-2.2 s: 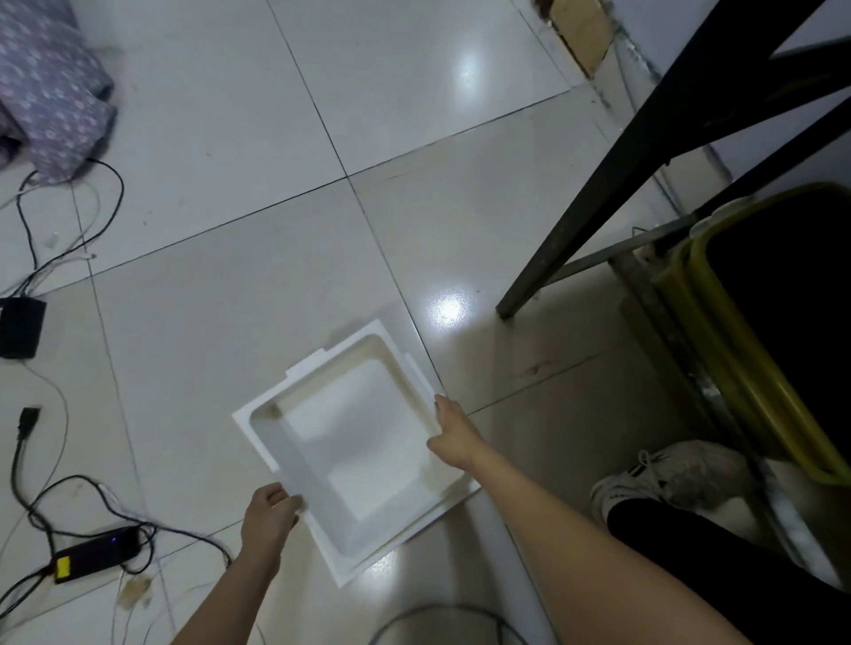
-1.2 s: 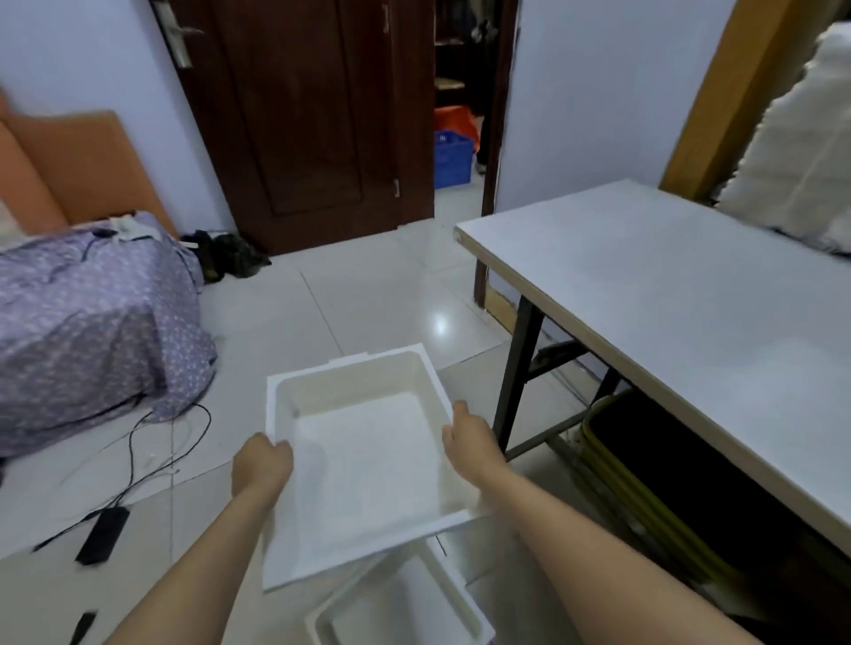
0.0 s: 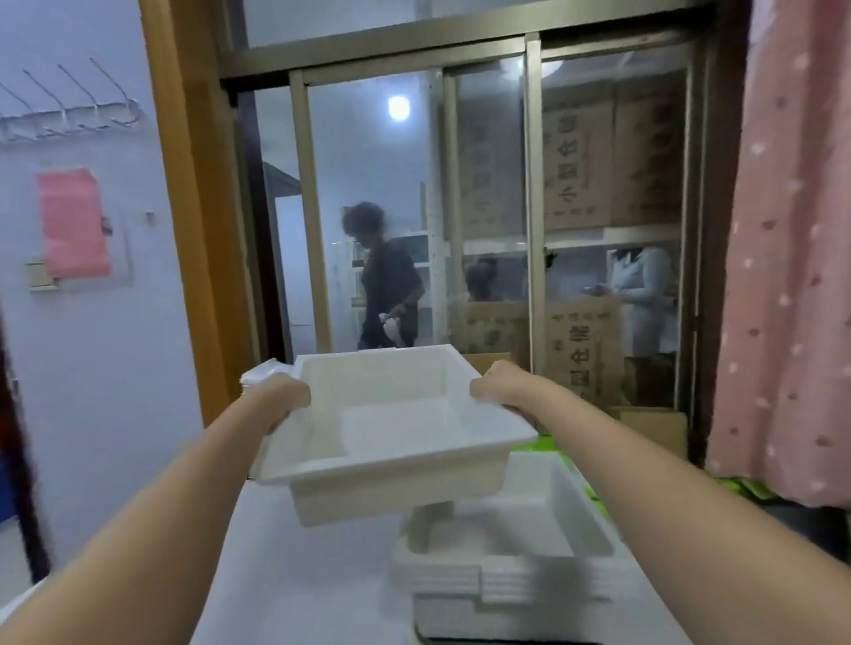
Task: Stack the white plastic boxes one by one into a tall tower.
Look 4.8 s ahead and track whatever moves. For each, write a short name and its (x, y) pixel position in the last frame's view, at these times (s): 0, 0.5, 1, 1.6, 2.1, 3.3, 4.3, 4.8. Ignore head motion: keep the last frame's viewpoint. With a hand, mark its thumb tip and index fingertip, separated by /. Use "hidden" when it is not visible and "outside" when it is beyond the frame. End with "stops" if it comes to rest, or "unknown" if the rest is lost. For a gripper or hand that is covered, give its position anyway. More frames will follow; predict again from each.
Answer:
white plastic box: (392, 426) (512, 430) (525, 404) (506, 381) (509, 400) (486, 404) (491, 455) (493, 481)
left hand: (308, 404)/(298, 393) (434, 392)/(421, 385) (445, 366)/(434, 399) (456, 383)/(431, 397) (421, 378)/(420, 388) (434, 395)/(416, 412) (417, 399)/(419, 413) (412, 436)/(411, 447)
right hand: (471, 390)/(484, 394) (596, 402)/(609, 400) (614, 392)/(619, 396) (596, 377)/(588, 395) (634, 358)/(619, 383) (564, 392)/(558, 398) (568, 420)/(565, 435) (570, 446)/(578, 450)

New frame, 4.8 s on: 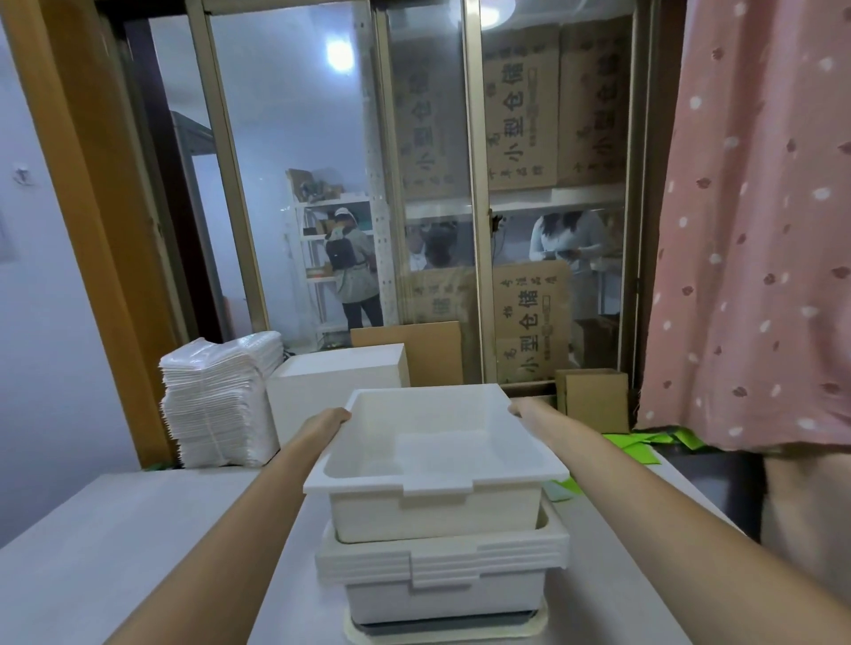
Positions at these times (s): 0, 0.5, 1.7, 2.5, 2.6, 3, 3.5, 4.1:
white plastic box: (433, 456) (436, 465) (440, 492) (441, 496) (442, 496) (444, 492) (440, 488) (441, 485)
left hand: (348, 415)/(348, 427) (350, 433)/(349, 444) (349, 454)/(356, 461) (366, 459)/(359, 429) (369, 464)/(357, 424) (365, 458)/(357, 442) (353, 489)/(346, 478) (355, 490)/(342, 475)
right hand: (511, 415)/(519, 420) (511, 421)/(513, 430) (518, 448)/(520, 457) (503, 451)/(501, 423) (499, 452)/(497, 419) (505, 442)/(508, 433) (522, 483)/(529, 466) (521, 486)/(527, 456)

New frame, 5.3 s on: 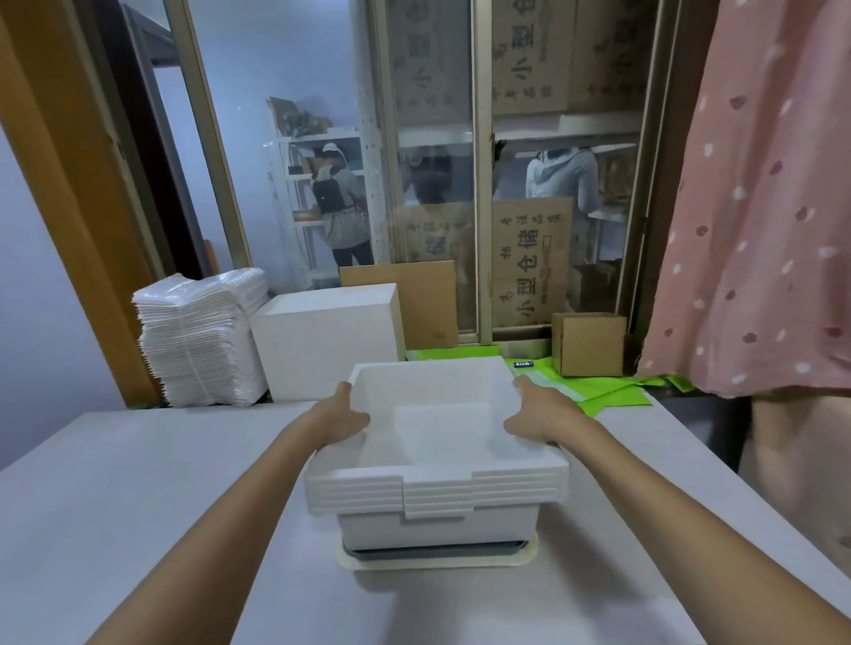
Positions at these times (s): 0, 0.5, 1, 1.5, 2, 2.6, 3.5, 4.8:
left hand: (364, 419)/(349, 387) (356, 427)/(340, 413) (277, 401)/(256, 391) outside outside outside outside unknown
right hand: (513, 423)/(517, 390) (530, 421)/(531, 400) (439, 390)/(464, 357) outside outside outside outside outside

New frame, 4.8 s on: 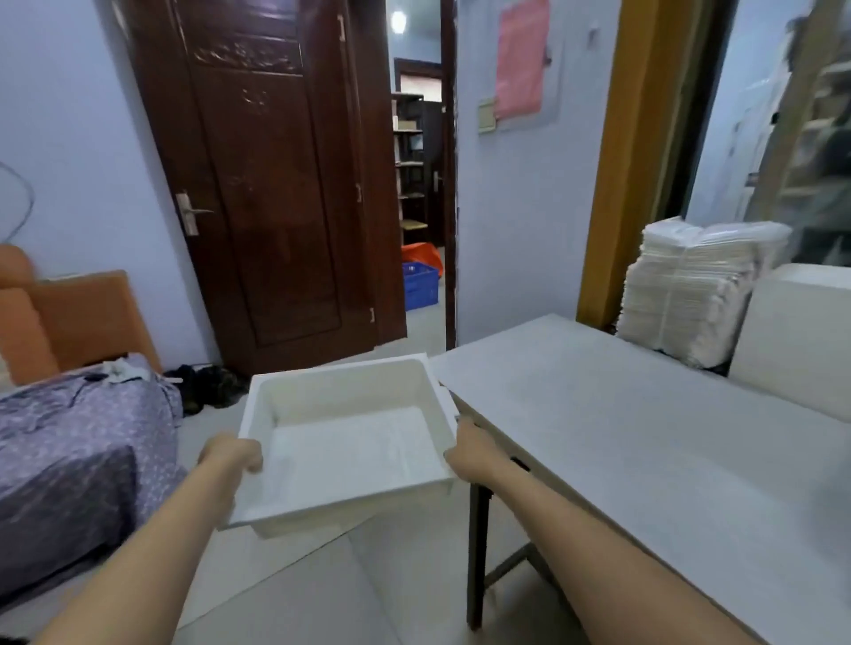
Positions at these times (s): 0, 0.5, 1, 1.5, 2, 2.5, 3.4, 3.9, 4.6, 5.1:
white plastic box: (346, 442) (550, 315) outside outside outside outside outside outside outside outside
left hand: (254, 472)/(246, 463) (446, 318)/(436, 304) outside/(822, 270) outside outside outside outside unknown
right hand: (454, 449)/(456, 423) (686, 343)/(672, 333) outside outside outside outside outside unknown

